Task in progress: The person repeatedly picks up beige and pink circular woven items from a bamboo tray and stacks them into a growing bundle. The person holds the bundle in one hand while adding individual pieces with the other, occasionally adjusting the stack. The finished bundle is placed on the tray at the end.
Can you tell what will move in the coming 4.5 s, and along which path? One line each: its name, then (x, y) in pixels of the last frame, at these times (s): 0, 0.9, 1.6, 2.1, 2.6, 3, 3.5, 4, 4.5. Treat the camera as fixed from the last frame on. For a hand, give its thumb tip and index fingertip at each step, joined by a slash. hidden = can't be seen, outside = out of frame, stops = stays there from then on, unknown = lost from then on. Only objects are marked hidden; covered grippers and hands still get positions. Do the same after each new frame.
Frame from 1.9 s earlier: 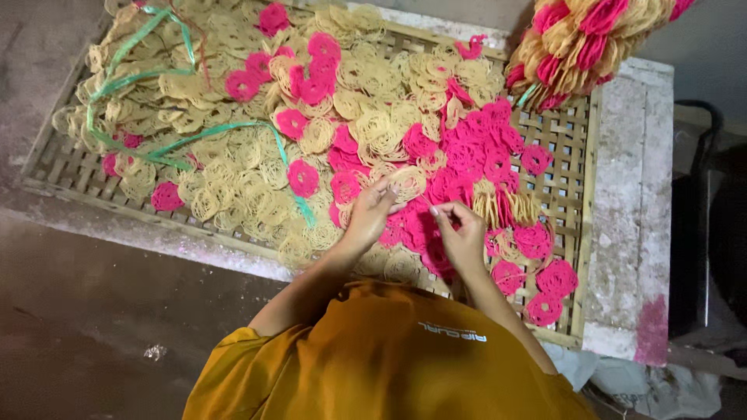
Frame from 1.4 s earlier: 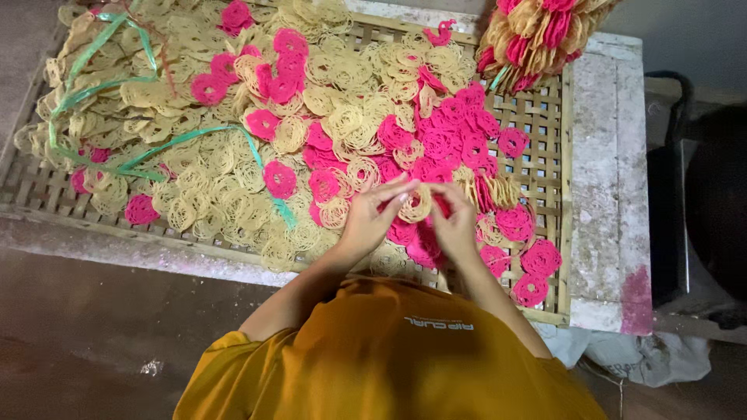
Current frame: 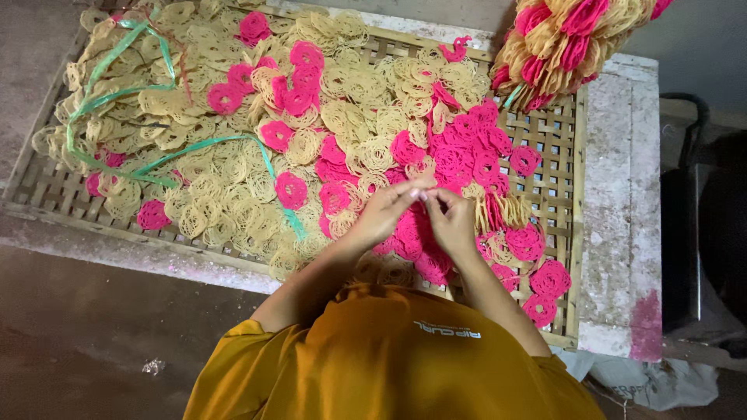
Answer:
string of beige and pink woven rings: (495, 211) (496, 210) (492, 211) (490, 210) (485, 211) (489, 210) (491, 211) (489, 211) (476, 211)
beige woven ring: hidden (382, 155) (400, 170) (428, 202) hidden hidden hidden hidden hidden
beige woven ring: hidden hidden hidden hidden hidden (400, 169) (413, 170) (436, 190) hidden
left hand: (416, 192)/(432, 181) (380, 160)/(371, 142) (390, 178)/(397, 165) (422, 191)/(434, 182) (378, 161)/(380, 144) (387, 168)/(393, 155) (395, 173)/(406, 156) (420, 192)/(438, 186) (392, 158)/(385, 134)
right hand: (425, 196)/(420, 196) (443, 200)/(438, 193) (418, 197)/(414, 196) (450, 193)/(444, 184) (446, 199)/(442, 193) (425, 198)/(422, 198) (426, 198)/(423, 203) (433, 196)/(428, 189) (444, 196)/(440, 190)

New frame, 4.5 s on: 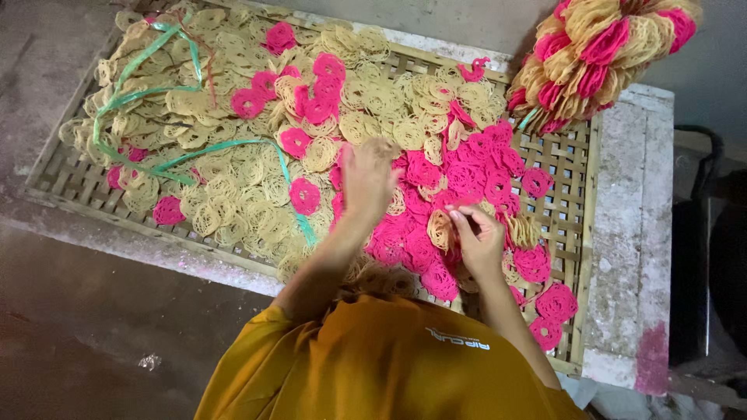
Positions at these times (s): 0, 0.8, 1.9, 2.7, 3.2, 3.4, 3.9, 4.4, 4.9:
beige woven ring: (379, 153) (416, 187) hidden hidden hidden hidden hidden hidden hidden
beige woven ring: hidden hidden (370, 134) (434, 201) hidden hidden hidden hidden hidden
beige woven ring: hidden hidden hidden hidden hidden hidden (418, 161) (437, 196) hidden
left hand: (404, 172)/(399, 148) (409, 192)/(417, 180) (388, 145)/(387, 140) (421, 205)/(431, 197) (449, 199)/(454, 190) (415, 145)/(408, 113) (406, 161)/(412, 150) (425, 200)/(437, 190) (441, 196)/(452, 179)
right hand: (453, 213)/(449, 206) (432, 209)/(431, 212) (449, 215)/(441, 212) (434, 209)/(430, 205) (449, 216)/(444, 212) (449, 219)/(445, 213) (436, 208)/(433, 210) (437, 205)/(431, 205) (454, 212)/(448, 210)

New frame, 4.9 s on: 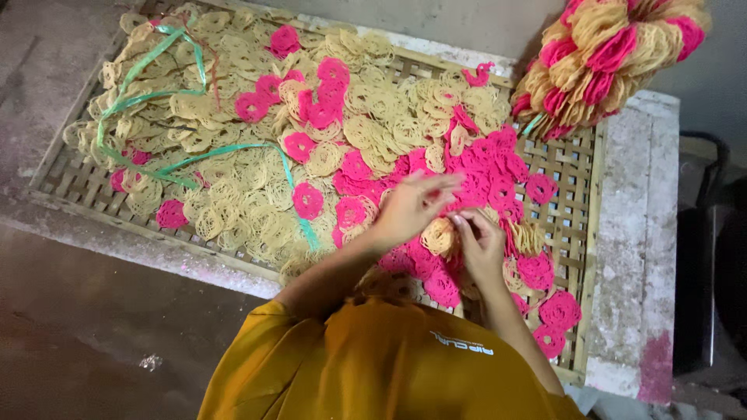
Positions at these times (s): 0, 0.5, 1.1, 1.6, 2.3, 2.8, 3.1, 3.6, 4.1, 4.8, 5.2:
beige woven ring: hidden (361, 135) (420, 192) (434, 196) hidden hidden hidden hidden hidden hidden hidden
pink woven ring: hidden hidden hidden hidden hidden (410, 192) (415, 195) (430, 221) (442, 229) (429, 242) (430, 242)
pink woven ring: hidden hidden hidden hidden hidden hidden hidden hidden hidden (418, 174) (434, 192)
left hand: (445, 201)/(455, 184) (369, 144)/(355, 125) (404, 200)/(413, 185) (416, 210)/(432, 198) (395, 225)/(397, 204) (401, 194)/(404, 193) (401, 196)/(406, 190) (434, 203)/(442, 197) (402, 173)/(431, 170) (417, 168)/(426, 168) (421, 189)/(438, 191)
right hand: (457, 217)/(451, 215) (445, 221)/(441, 215) (434, 213)/(433, 215) (433, 213)/(432, 215) (468, 212)/(461, 214) (458, 223)/(451, 223) (435, 216)/(430, 219) (468, 207)/(461, 206) (476, 217)/(470, 214) (443, 220)/(435, 220) (437, 217)/(430, 218)

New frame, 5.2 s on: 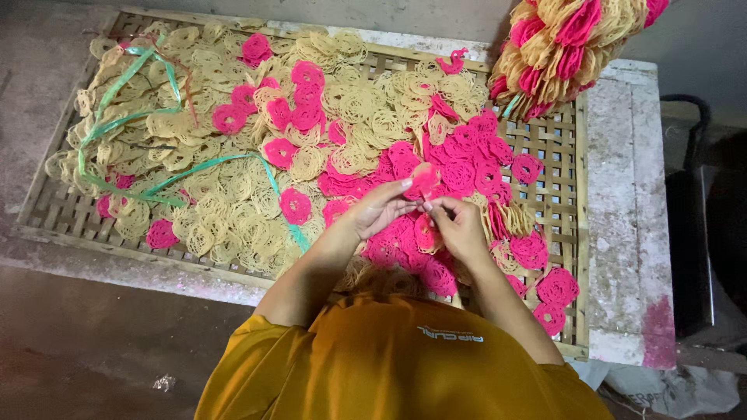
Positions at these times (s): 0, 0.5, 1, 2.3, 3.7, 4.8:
pink woven ring: (425, 232) (424, 233) (434, 219) hidden hidden hidden
pink woven ring: (423, 182) (428, 191) (461, 200) (427, 229) hidden hidden
pink woven ring: hidden hidden hidden (412, 177) (427, 227) hidden
left hand: (410, 180)/(427, 181) (420, 187)/(433, 179) (430, 202)/(442, 204) (406, 171)/(410, 162) (357, 161)/(345, 142) (399, 187)/(404, 176)
right hand: (429, 206)/(423, 208) (431, 205)/(424, 207) (464, 206)/(460, 193) (435, 206)/(433, 206) (435, 210)/(431, 202) (423, 202)/(428, 203)

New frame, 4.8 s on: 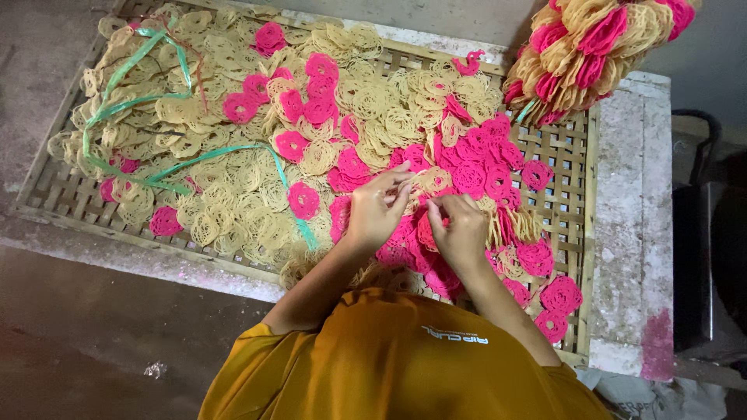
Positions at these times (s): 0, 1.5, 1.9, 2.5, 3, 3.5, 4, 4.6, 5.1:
beige woven ring: hidden (423, 198) (427, 210) (432, 228) (429, 230) hidden hidden hidden hidden
beige woven ring: (402, 200) (402, 200) (402, 200) (402, 200) (405, 203) (412, 185) (431, 194) (437, 221) hidden
left hand: (408, 187)/(413, 176) (413, 199)/(426, 187) (420, 194)/(428, 189) (385, 182)/(390, 162) (401, 224)/(409, 193) (395, 182)/(405, 172) (422, 193)/(439, 188) (424, 180)/(445, 167) (414, 171)/(425, 168)
right hand: (431, 204)/(435, 206) (431, 204)/(432, 199) (455, 200)/(453, 185) (445, 208)/(441, 202) (447, 211)/(441, 204) (430, 210)/(423, 211) (436, 200)/(429, 200) (454, 205)/(446, 200) (448, 209)/(439, 207)

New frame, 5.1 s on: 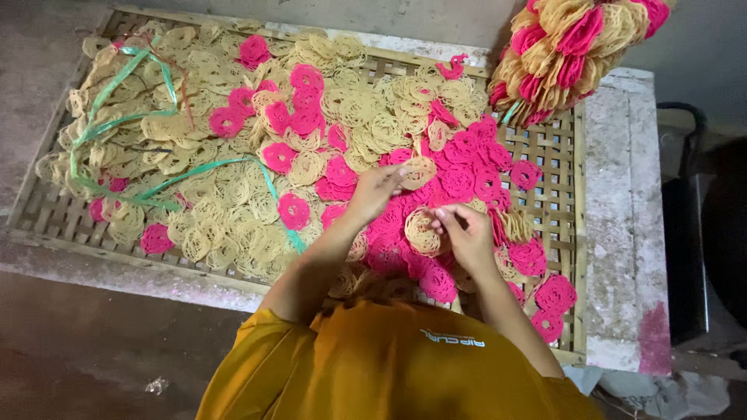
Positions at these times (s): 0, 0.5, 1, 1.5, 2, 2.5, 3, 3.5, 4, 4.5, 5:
beige woven ring: (417, 173) (419, 180) (424, 224) hidden hidden hidden hidden hidden hidden hidden hidden
beige woven ring: hidden hidden hidden hidden (362, 171) (378, 196) (381, 195) (384, 194) (382, 176) (411, 194) (403, 184)
left hand: (404, 174)/(416, 171) (405, 187)/(416, 173) (426, 203)/(442, 193) (318, 177)/(306, 137) (345, 175)/(348, 159) (358, 204)/(381, 190) (367, 209)/(379, 193) (373, 206)/(372, 203) (373, 169)/(382, 163) (400, 198)/(414, 183) (393, 187)/(404, 169)
right hand: (440, 211)/(431, 210) (427, 203)/(423, 208) (449, 202)/(446, 192) (443, 199)/(437, 197) (418, 208)/(413, 207) (421, 211)/(417, 210) (421, 214)/(418, 214) (418, 215)/(414, 215) (421, 212)/(417, 212) stops

